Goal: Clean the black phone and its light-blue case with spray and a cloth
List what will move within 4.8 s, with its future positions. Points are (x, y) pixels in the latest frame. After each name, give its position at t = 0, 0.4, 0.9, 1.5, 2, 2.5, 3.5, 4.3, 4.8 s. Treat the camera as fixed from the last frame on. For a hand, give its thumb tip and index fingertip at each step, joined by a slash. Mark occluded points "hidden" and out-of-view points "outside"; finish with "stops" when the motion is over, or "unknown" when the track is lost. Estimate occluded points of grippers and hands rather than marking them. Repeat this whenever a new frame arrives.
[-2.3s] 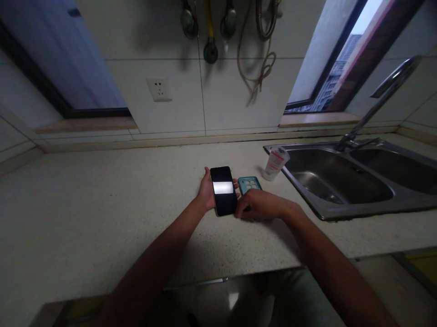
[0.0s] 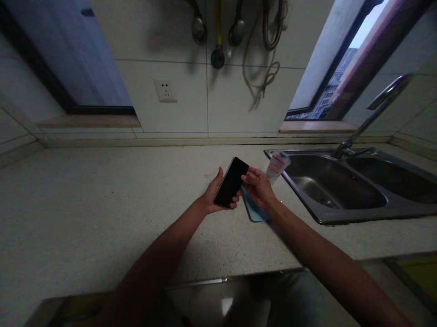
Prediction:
smartphone with black screen and white back: (231, 183) (227, 188) (226, 187) (230, 193) (229, 192) (230, 196) (231, 194) (231, 196) (234, 197)
small white cleaning cloth: (245, 175) (245, 167) (238, 168) (231, 173) (225, 183) (223, 176) (237, 174) (224, 181) (232, 173)
left hand: (221, 168)/(241, 184) (230, 172)/(234, 190) (219, 170)/(232, 172) (217, 170)/(240, 177) (214, 169)/(239, 174) (216, 170)/(240, 176) (215, 171)/(242, 176) (218, 170)/(242, 174) (220, 172)/(246, 177)
right hand: (240, 177)/(245, 168) (247, 171)/(251, 163) (242, 175)/(242, 165) (236, 186)/(234, 168) (231, 195)/(222, 186) (234, 193)/(223, 186) (237, 182)/(234, 178) (229, 191)/(222, 181) (234, 183)/(231, 173)

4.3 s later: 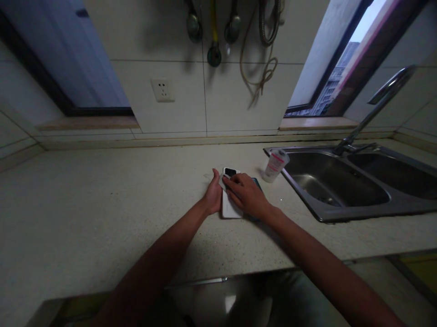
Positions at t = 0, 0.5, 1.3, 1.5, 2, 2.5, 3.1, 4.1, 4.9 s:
smartphone with black screen and white back: (230, 195) (234, 196) (232, 192) (228, 190) (228, 191) (228, 191) (230, 193) (227, 189) (221, 184)
small white cleaning cloth: (223, 181) (230, 172) (222, 192) (220, 210) (233, 189) (228, 201) (241, 168) (228, 214) (259, 188)
left hand: (216, 170)/(241, 173) (219, 171)/(245, 176) (214, 170)/(241, 176) (209, 169)/(238, 174) (211, 168)/(239, 175) (212, 169)/(240, 174) (214, 168)/(242, 174) (210, 168)/(238, 171) (214, 165)/(222, 172)
right hand: (228, 191)/(221, 181) (233, 182)/(230, 173) (225, 204)/(220, 200) (225, 221)/(222, 222) (240, 192)/(237, 193) (234, 204)/(228, 204) (247, 173)/(242, 171) (234, 211)/(235, 215) (268, 178)/(268, 181)

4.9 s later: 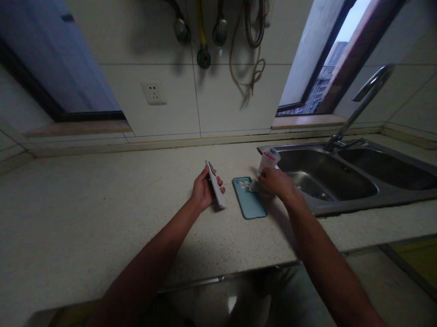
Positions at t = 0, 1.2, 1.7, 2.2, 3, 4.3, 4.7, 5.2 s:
smartphone with black screen and white back: (215, 184) (216, 188) (213, 189) (216, 190) (221, 190) (221, 192) (217, 188) (225, 176)
light-blue phone case: (249, 198) (234, 195) (227, 191) (218, 191) (221, 191) (220, 192) (217, 188) (225, 176)
small white cleaning cloth: (253, 187) (236, 182) (233, 172) (229, 173) hidden (231, 177) stops
left hand: (208, 166)/(216, 172) (214, 174)/(209, 173) (212, 172)/(209, 174) (211, 172)/(209, 170) (223, 172)/(217, 170) (213, 167)/(212, 174) (209, 166)/(208, 172) (225, 185)/(222, 183)
right hand: (261, 177)/(262, 180) (241, 191)/(237, 182) (230, 192)/(232, 166) (226, 189)/(229, 171) (225, 183)/(224, 181) (219, 202)/(217, 191) (218, 206)/(215, 195) (223, 186)/(225, 182)

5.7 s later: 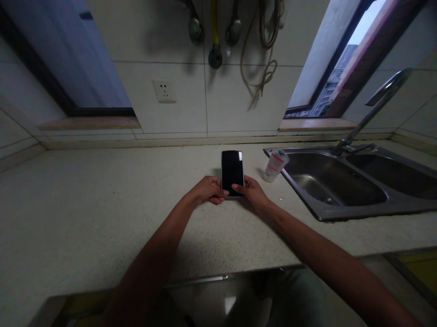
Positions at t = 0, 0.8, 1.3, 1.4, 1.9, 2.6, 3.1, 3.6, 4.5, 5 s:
smartphone with black screen and white back: (232, 174) (217, 194) (216, 198) (215, 198) (214, 197) (215, 197) (216, 190) (215, 185) (213, 181) (220, 182)
light-blue phone case: (232, 174) (217, 194) (215, 199) (215, 199) (214, 198) (215, 198) (216, 190) (215, 185) (214, 181) (220, 183)
left hand: (229, 194)/(221, 189) (226, 180)/(210, 167) (224, 186)/(210, 166) (224, 186)/(212, 168) (193, 168)/(194, 171) (223, 183)/(205, 176) (226, 186)/(210, 167) (225, 182)/(209, 158) (222, 170)/(200, 163) (216, 170)/(211, 167)
right hand: (232, 186)/(232, 181) (222, 199)/(222, 197) (251, 180)/(251, 184) (250, 182)/(249, 185) (249, 179)/(252, 188) (242, 180)/(246, 190) (238, 183)/(243, 193) (236, 185)/(242, 194) (231, 186)/(235, 193) (228, 199)/(224, 190)

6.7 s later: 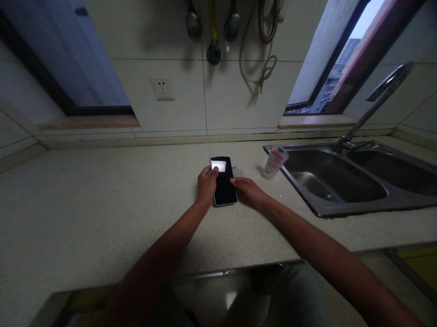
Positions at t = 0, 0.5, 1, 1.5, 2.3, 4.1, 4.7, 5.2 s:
left hand: (219, 168)/(218, 170) (219, 167)/(218, 170) (219, 167)/(218, 169) (228, 170)/(226, 172) (224, 170)/(223, 173) (215, 168)/(213, 172) stops
right hand: (229, 180)/(232, 187) (226, 193)/(226, 187) (230, 197)/(228, 187) (237, 170)/(237, 186) (231, 191)/(234, 188) (235, 183)/(233, 179) (224, 194)/(230, 191) (235, 176)/(240, 188)

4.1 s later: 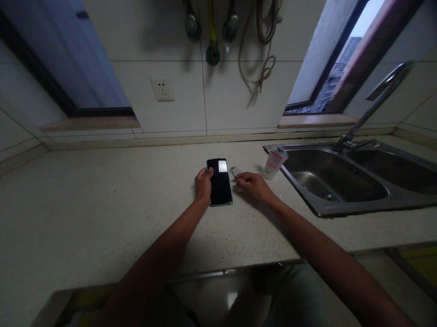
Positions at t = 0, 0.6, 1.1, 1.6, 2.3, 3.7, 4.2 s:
right hand: (235, 183)/(233, 179) (224, 194)/(229, 191) (235, 176)/(240, 188) (229, 191)/(229, 192) (230, 200)/(228, 195) (226, 199)/(227, 193) (230, 194)/(231, 186)

